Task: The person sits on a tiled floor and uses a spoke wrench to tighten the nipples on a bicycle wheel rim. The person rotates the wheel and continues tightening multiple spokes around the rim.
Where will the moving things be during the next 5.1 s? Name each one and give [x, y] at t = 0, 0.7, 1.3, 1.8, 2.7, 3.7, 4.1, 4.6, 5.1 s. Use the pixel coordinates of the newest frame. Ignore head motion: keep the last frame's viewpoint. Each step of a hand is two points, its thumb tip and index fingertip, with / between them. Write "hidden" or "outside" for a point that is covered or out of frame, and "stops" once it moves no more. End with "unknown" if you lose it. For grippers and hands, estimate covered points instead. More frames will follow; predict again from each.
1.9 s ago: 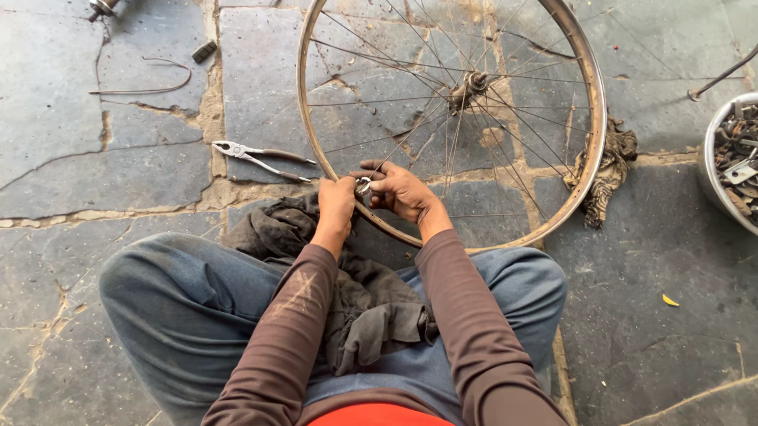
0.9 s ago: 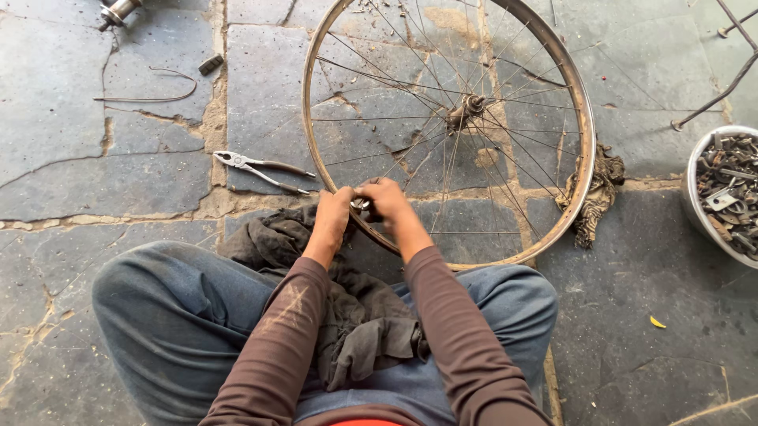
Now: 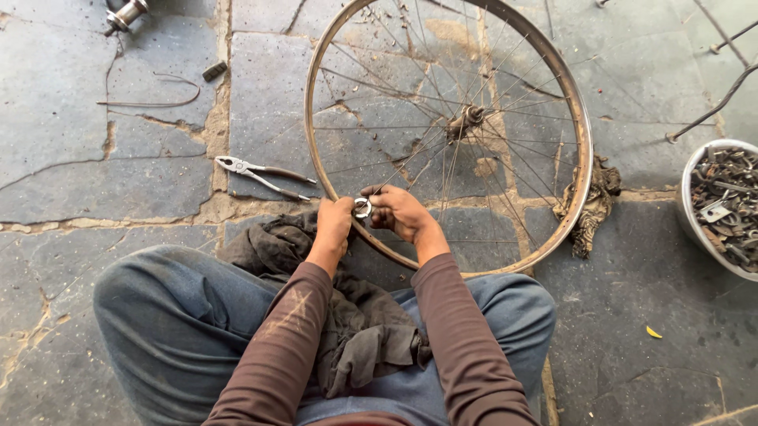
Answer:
left hand: [351, 199]/[355, 207] [348, 199]/[352, 205] [349, 197]/[345, 203] [350, 189]/[339, 196] [354, 200]/[354, 204] [355, 200]/[357, 207] [354, 198]/[350, 198] [351, 200]/[351, 203] [350, 196]/[340, 196]
right hand: [372, 198]/[364, 193] [356, 192]/[354, 197] [359, 194]/[362, 197] [364, 201]/[363, 197] [372, 192]/[371, 194] [361, 191]/[363, 199] [370, 204]/[363, 194] [377, 209]/[367, 192] [362, 191]/[363, 190]

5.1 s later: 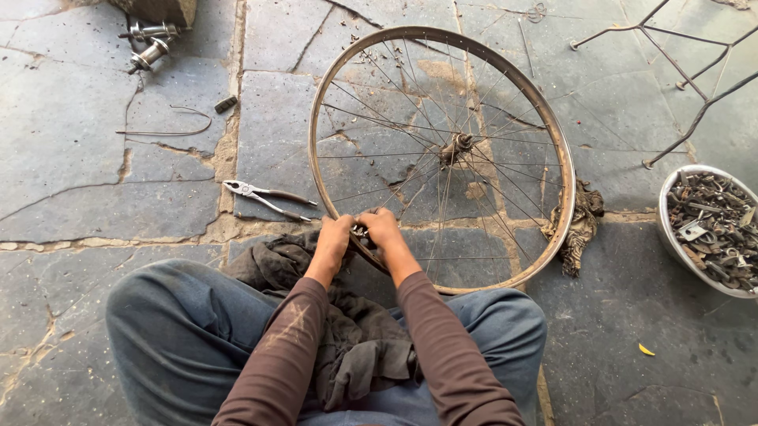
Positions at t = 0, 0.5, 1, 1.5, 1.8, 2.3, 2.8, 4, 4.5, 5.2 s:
right hand: [360, 215]/[361, 214] [354, 218]/[360, 222] [369, 228]/[359, 213] [364, 215]/[361, 218] [354, 223]/[358, 225] [368, 226]/[360, 217] [371, 226]/[362, 213] [372, 218]/[363, 211] [359, 211]/[361, 205] [367, 210]/[364, 208]

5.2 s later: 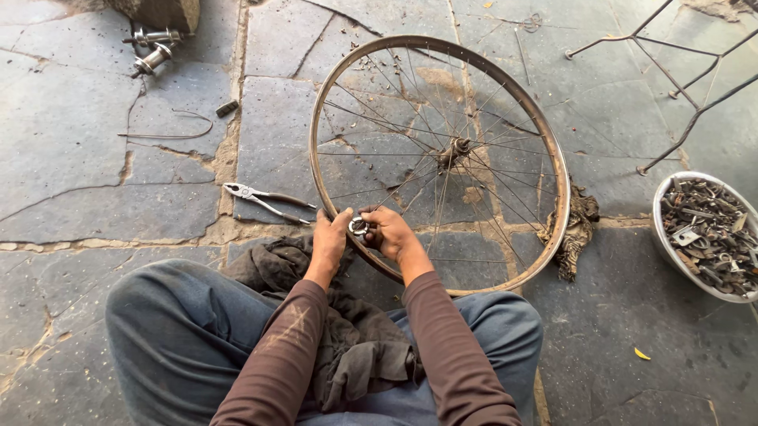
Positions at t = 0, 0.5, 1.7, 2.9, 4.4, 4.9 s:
left hand: [348, 209]/[338, 210] [353, 208]/[334, 210] [349, 208]/[323, 210] [346, 210]/[325, 212] [343, 205]/[326, 212] [342, 207]/[335, 218]
right hand: [365, 214]/[363, 212] [359, 211]/[359, 209] [372, 219]/[369, 215] [374, 224]/[365, 218] [353, 218]/[359, 235] [362, 212]/[363, 214]

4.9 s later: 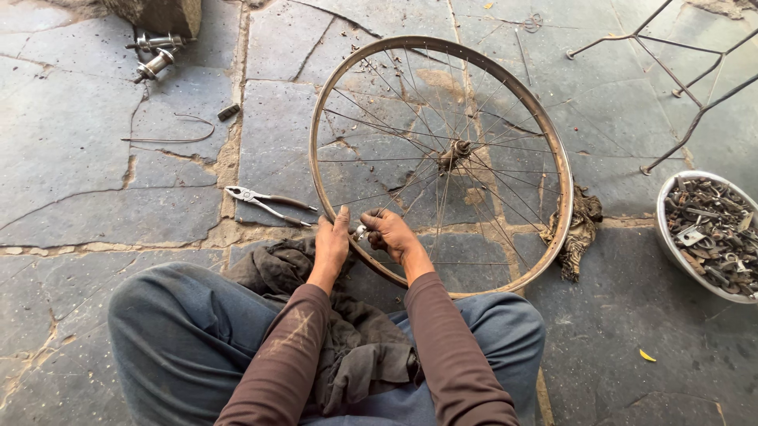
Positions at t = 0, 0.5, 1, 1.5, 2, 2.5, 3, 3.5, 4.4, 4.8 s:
round silver spoke wrench: [360, 233] [361, 233] [359, 230] [360, 230] [360, 232] [369, 232] [385, 220] [390, 220] [384, 224] [382, 224]
left hand: [344, 209]/[337, 220] [344, 207]/[335, 217] [347, 206]/[329, 213] [347, 206]/[333, 212] [347, 206]/[331, 214] [346, 238]/[340, 229] [356, 241]/[349, 228] [363, 237]/[352, 227] [349, 236]/[339, 223] [346, 233]/[337, 229]
right hand: [363, 214]/[365, 216] [372, 224]/[363, 224] [370, 218]/[359, 223] [370, 223]/[364, 225] [362, 217]/[366, 231] [362, 220]/[364, 225] [383, 205]/[387, 212] [389, 206]/[392, 212] [380, 209]/[383, 216] [378, 210]/[382, 217]

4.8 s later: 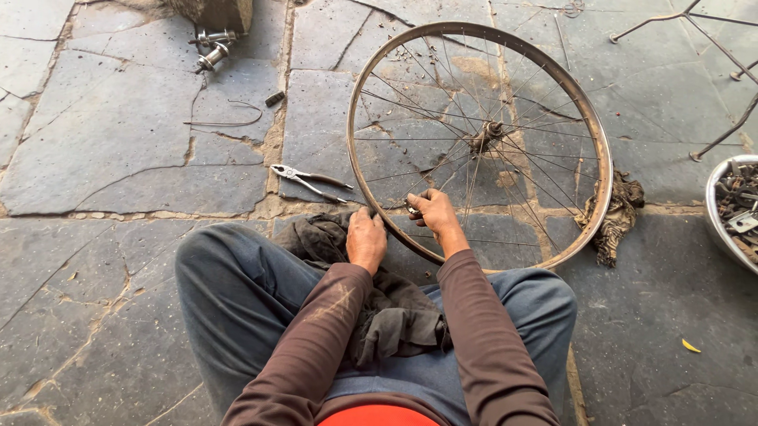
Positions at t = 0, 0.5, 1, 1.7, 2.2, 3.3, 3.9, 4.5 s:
round silver spoke wrench: [413, 208] [423, 197] [468, 193] [440, 220] [436, 220] [432, 227] [435, 228] [421, 236]
left hand: [378, 215]/[370, 211] [360, 203]/[357, 209] [359, 188]/[348, 192] [370, 205]/[348, 182] [356, 201]/[353, 192] [302, 167]/[290, 153] [287, 187]/[273, 173] [387, 227]/[368, 208]
right hand: [410, 195]/[413, 202] [429, 185]/[427, 191] [468, 182]/[465, 179] [431, 222]/[436, 202] [434, 210]/[436, 203] [429, 214]/[429, 217] [432, 215]/[432, 217] [416, 226]/[414, 225]

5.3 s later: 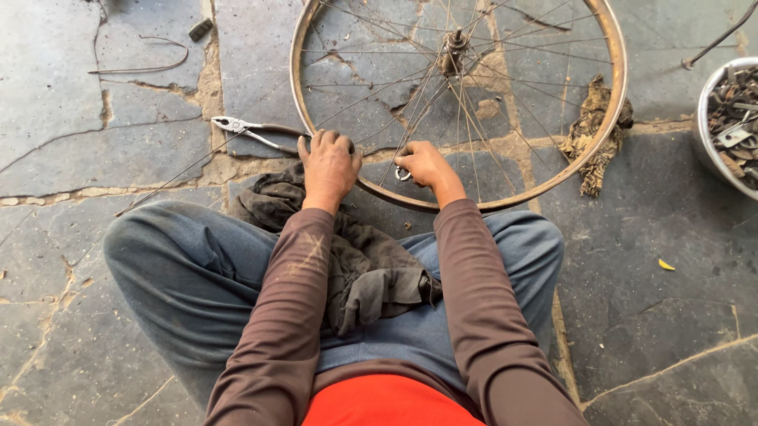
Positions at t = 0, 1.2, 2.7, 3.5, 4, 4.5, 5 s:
round silver spoke wrench: [403, 173] [377, 173] [388, 141] [402, 153] [383, 156] [374, 162] [373, 162]
left hand: [357, 155]/[347, 143] [344, 149]/[310, 134] [344, 138]/[319, 121] stops
right hand: [397, 161]/[398, 162] [383, 166]/[375, 165] [391, 144]/[390, 147] [402, 144]/[398, 142] [393, 151]/[385, 147] [382, 156]/[378, 154] [378, 160]/[374, 158]

